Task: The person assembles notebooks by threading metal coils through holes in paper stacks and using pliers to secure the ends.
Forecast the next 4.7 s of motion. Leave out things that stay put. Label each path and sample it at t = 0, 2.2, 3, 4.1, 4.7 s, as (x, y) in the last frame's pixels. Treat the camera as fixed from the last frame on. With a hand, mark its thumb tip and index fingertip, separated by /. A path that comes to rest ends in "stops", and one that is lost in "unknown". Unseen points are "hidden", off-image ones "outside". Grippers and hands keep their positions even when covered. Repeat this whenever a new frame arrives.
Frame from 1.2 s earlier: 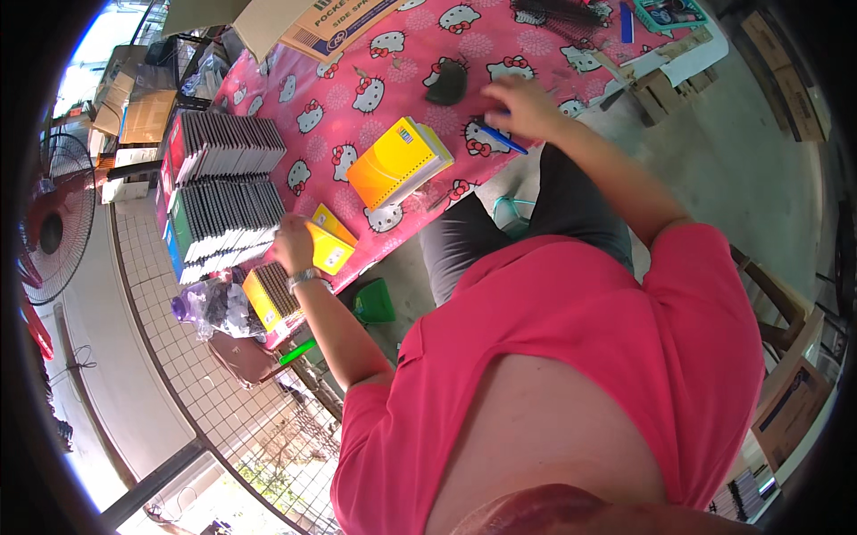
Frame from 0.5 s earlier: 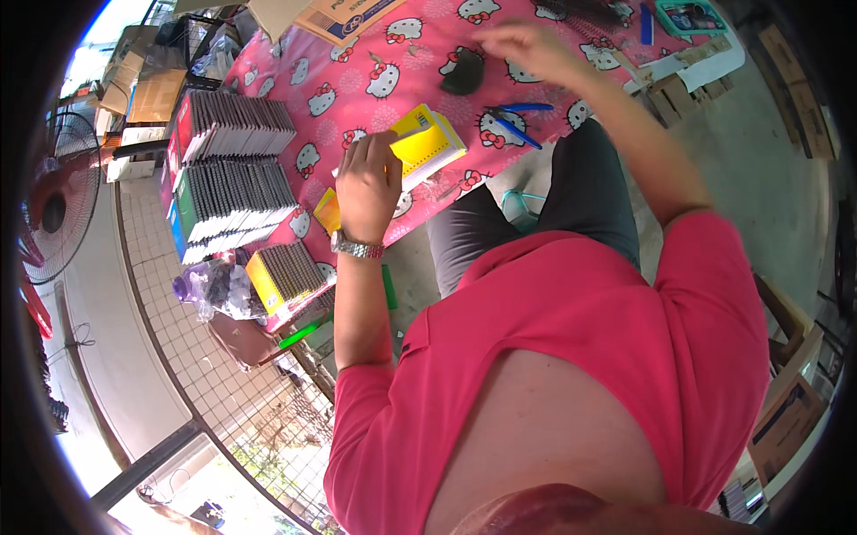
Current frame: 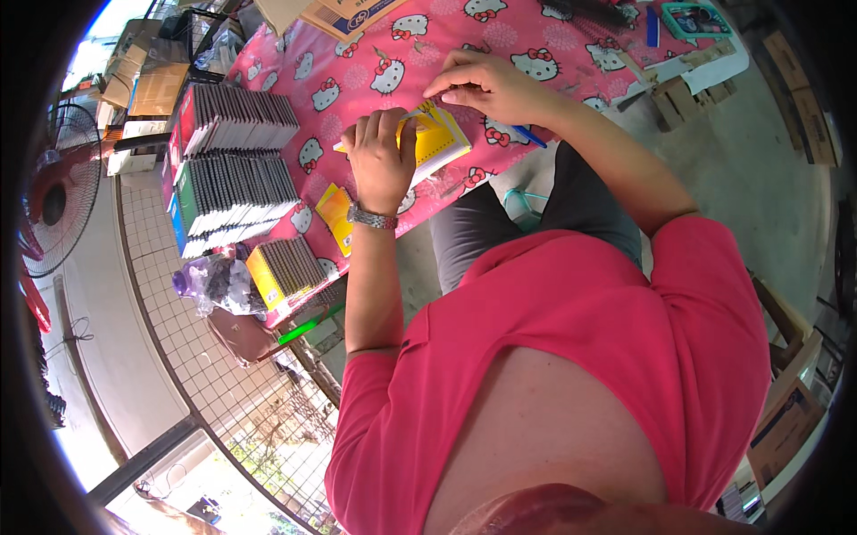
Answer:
dark green rubber pad: hidden (445, 96) (427, 88) (409, 114) (480, 59)
yellow pocket notebook: (406, 128) (414, 131) (407, 129) (431, 141) (425, 111)
black metal coil: (439, 106) (455, 115) (426, 111) (426, 134) (416, 98)
left hand: (409, 120)/(402, 113) (440, 130)/(411, 114) (413, 123)/(395, 111) (411, 142)/(392, 133) (386, 132)/(378, 133)
right hand: (446, 99)/(427, 95) (439, 103)/(418, 103) (417, 80)/(394, 91) (414, 121)/(397, 125) (469, 72)/(469, 39)

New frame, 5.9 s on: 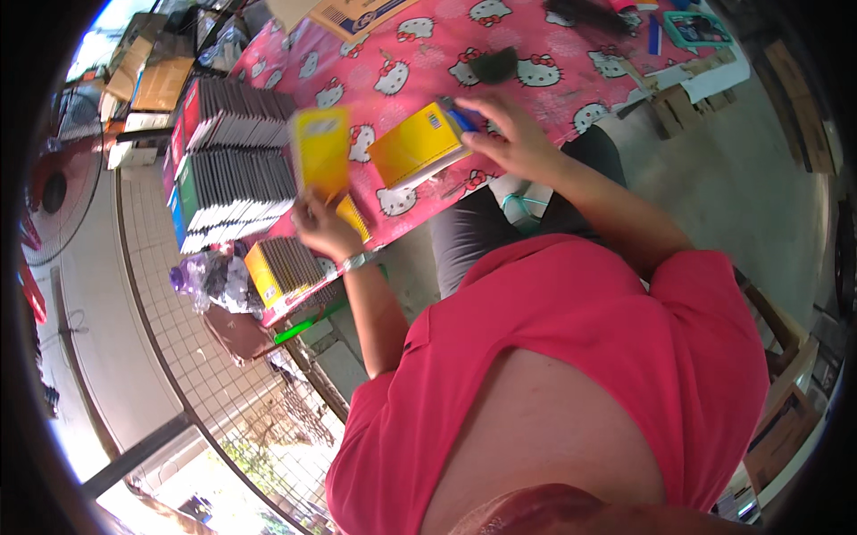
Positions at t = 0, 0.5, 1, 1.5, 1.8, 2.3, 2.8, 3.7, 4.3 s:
blue-handled pliers: (459, 118) (532, 136) stops
dark green rubber pad: (494, 66) (494, 66) (494, 66) (494, 66) (494, 66) (467, 83) (434, 105) (421, 97) (404, 106)
yellow pocket notebook: (321, 154) (333, 222) stops
left hand: (318, 190)/(318, 187) (369, 183)/(354, 171) (389, 153)/(391, 136) (427, 123)/(397, 128) (428, 131)/(402, 119) (424, 140)/(413, 125) (425, 141)/(404, 133) (400, 137)/(382, 129) (397, 137)/(378, 125)
right hand: (470, 141)/(462, 104) (570, 32)/(571, 16) (511, 45)/(493, 33) (438, 111)/(424, 108) (432, 118)/(414, 102) (457, 72)/(450, 50) (458, 116)/(410, 112) (454, 96)/(399, 95) (424, 115)/(388, 113)

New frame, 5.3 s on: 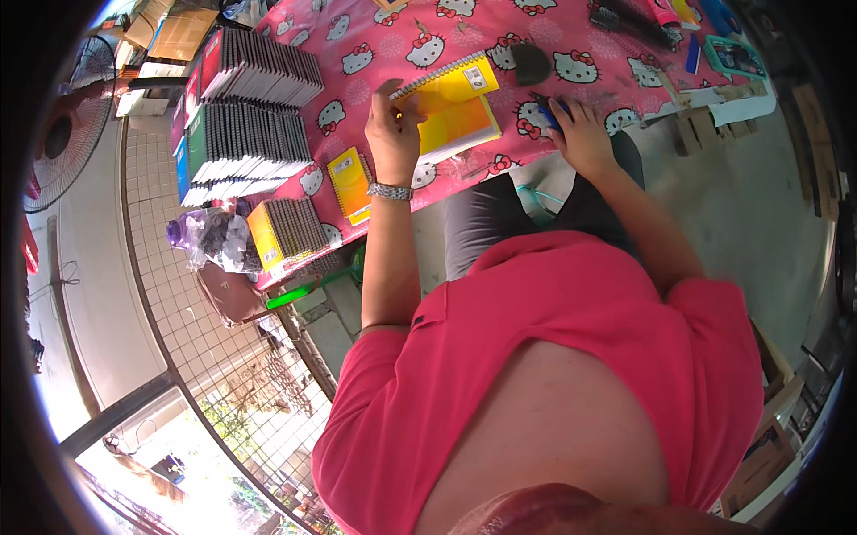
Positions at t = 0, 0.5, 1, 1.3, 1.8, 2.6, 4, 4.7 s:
blue-handled pliers: (549, 114) (440, 129) (478, 126) (580, 112) (601, 109) stops
yellow pocket notebook: (449, 87) (442, 82) (410, 84) (331, 192) (357, 172) stops
stack of punched paper with yellow covers: (455, 127) (455, 127) (455, 127) (455, 127) (455, 127) (443, 126) (450, 129) (481, 122)
black metal coil: (439, 71) (430, 71) (400, 78) hidden hidden hidden hidden hidden
left hand: (410, 93)/(402, 89) (402, 103)/(395, 100) (366, 121)/(361, 109) (306, 157)/(305, 152) (459, 140)/(461, 126) (438, 102)/(438, 98) (429, 143)/(389, 124) (466, 107)/(433, 96)
right hand: (552, 125)/(554, 90) (450, 151)/(430, 107) (456, 149)/(442, 113) (552, 107)/(550, 78) (583, 36)/(578, 26) (486, 127)/(471, 100) (464, 107)/(486, 82) (482, 89)/(467, 76)

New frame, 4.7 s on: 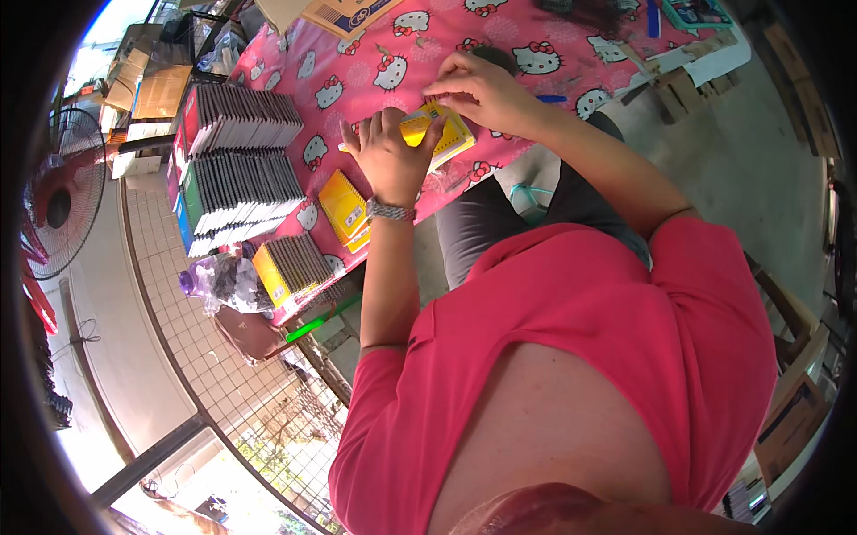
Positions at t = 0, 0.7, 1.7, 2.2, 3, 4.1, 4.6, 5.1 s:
blue-handled pliers: (549, 99) (549, 99) (549, 99) (549, 99) (549, 99) (549, 99) (437, 155) (427, 155)
dark green rubber pad: (495, 59) (495, 59) (493, 80) (451, 89) (419, 93) (486, 61) (491, 66) (491, 66)
yellow pocket notebook: (408, 132) (405, 132) (401, 140) (419, 129) (413, 133) (422, 102) (417, 101) (402, 114)
black metal coil: (437, 106) (430, 113) (436, 139) (450, 116) (434, 114) (411, 92) (406, 96) (395, 109)
left hand: (434, 122)/(401, 117) (431, 118)/(410, 116) (415, 138)/(402, 127) (443, 127)/(415, 120) (403, 131)/(388, 123) (387, 124)/(380, 118) (393, 134)/(385, 128) (377, 156)/(371, 151)
right hand: (445, 102)/(428, 93) (432, 107)/(418, 105) (497, 87)/(483, 70) (453, 86)/(428, 96) (423, 94)/(393, 100) (481, 78)/(475, 45) (464, 168)/(441, 130) (445, 157)/(429, 136)

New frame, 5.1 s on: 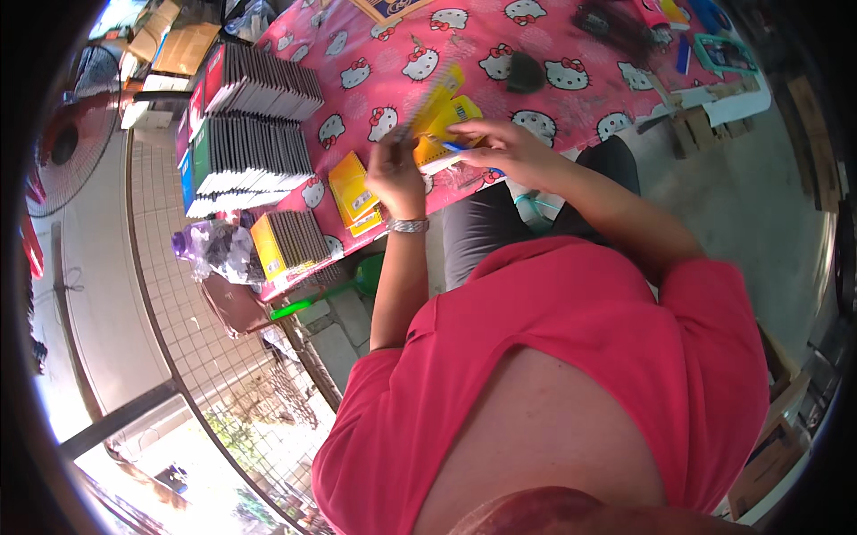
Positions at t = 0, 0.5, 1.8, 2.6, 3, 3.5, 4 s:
blue-handled pliers: (455, 146) (549, 136) stops
dark green rubber pad: (524, 74) (524, 74) hidden hidden hidden (486, 90) (466, 97)
yellow pocket notebook: (434, 103) (349, 192) stops
yellow pocket notebook: hidden (443, 130) (438, 105) (430, 123) (425, 124) (442, 108) (464, 107)
black metal coil: (424, 98) (368, 178) hidden hidden hidden hidden hidden
black metal coil: hidden hidden (480, 96) (466, 97) (463, 111) stops
left hand: (398, 140)/(393, 135) (350, 218)/(340, 217) (473, 101)/(459, 93) (464, 113)/(451, 97) (459, 126)/(452, 115) (459, 128)/(442, 112) (466, 123)/(442, 102)
right hand: (469, 152)/(456, 129) (576, 68)/(578, 51) (482, 91)/(470, 86) (478, 104)/(461, 89) (465, 96)/(457, 78) (504, 90)/(466, 86) (491, 91)/(452, 85)

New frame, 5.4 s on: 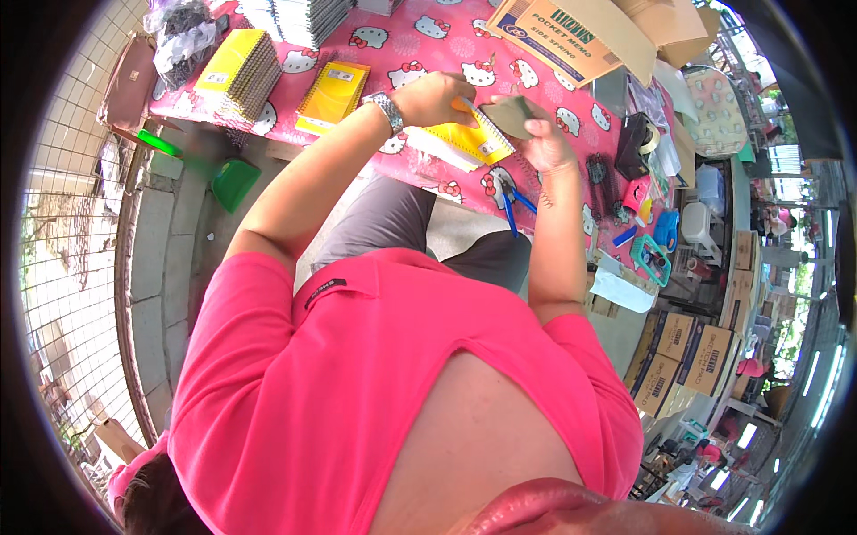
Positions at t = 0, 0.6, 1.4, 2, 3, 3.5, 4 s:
blue-handled pliers: (512, 199) (512, 199) (512, 199) (512, 199) (503, 168) (451, 119) (529, 190)
dark green rubber pad: (510, 116) hidden hidden hidden (516, 140) stops
yellow pocket notebook: (477, 134) (476, 127) (464, 125) (462, 115) (472, 105) (477, 102) (357, 75)
black metal coil: (490, 127) (483, 112) (470, 109) (464, 102) (474, 89) (474, 89) hidden
left hand: (474, 123)/(467, 103) (468, 114)/(460, 100) (464, 115)/(457, 102) (464, 115)/(452, 97) (448, 96)/(439, 80) (436, 102)/(436, 91) (370, 43)/(375, 36)
right hand: (525, 123)/(501, 98) (496, 118)/(500, 110) (478, 127)/(478, 111) (466, 121)/(471, 103) (489, 170)/(507, 150) (445, 128)/(459, 106) (516, 184)/(531, 173)

